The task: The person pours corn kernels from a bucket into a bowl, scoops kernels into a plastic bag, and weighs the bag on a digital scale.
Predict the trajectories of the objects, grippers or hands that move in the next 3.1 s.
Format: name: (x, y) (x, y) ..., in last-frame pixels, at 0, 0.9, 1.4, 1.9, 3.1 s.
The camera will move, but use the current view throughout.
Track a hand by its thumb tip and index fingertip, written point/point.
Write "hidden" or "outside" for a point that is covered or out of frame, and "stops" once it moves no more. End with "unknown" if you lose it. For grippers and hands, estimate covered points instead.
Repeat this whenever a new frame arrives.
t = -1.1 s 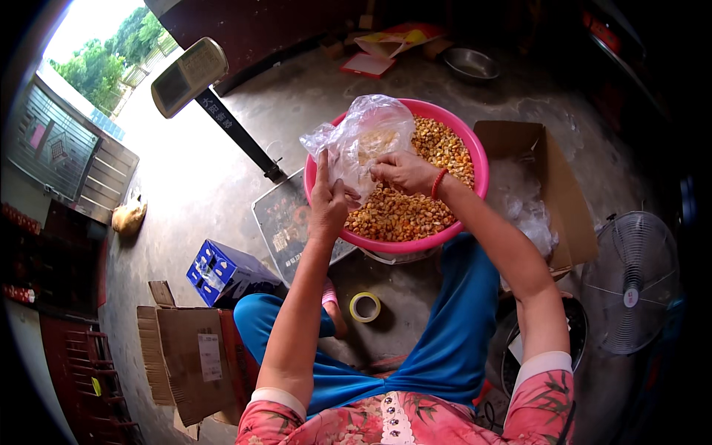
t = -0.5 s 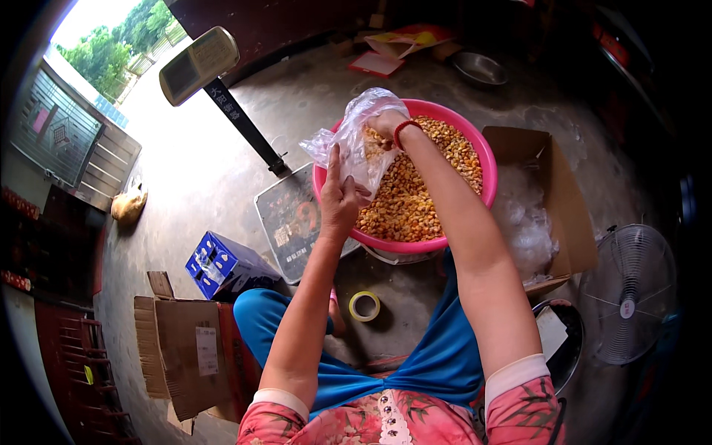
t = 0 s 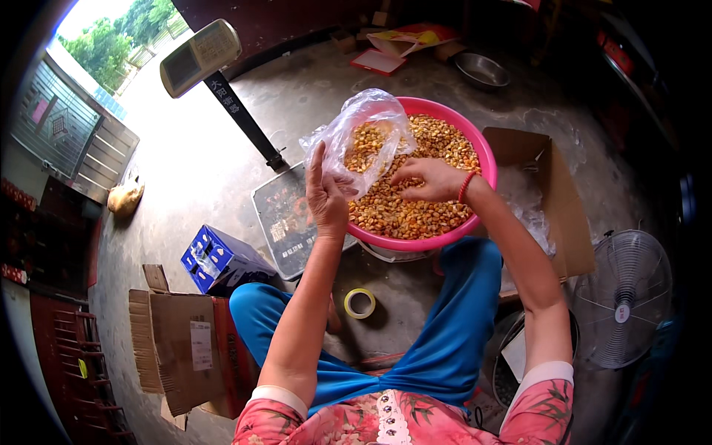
right hand: (404, 195)/(397, 188) (374, 149)/(376, 158) (348, 142)/(348, 136) (389, 174)/(385, 166) (427, 195)/(425, 179)

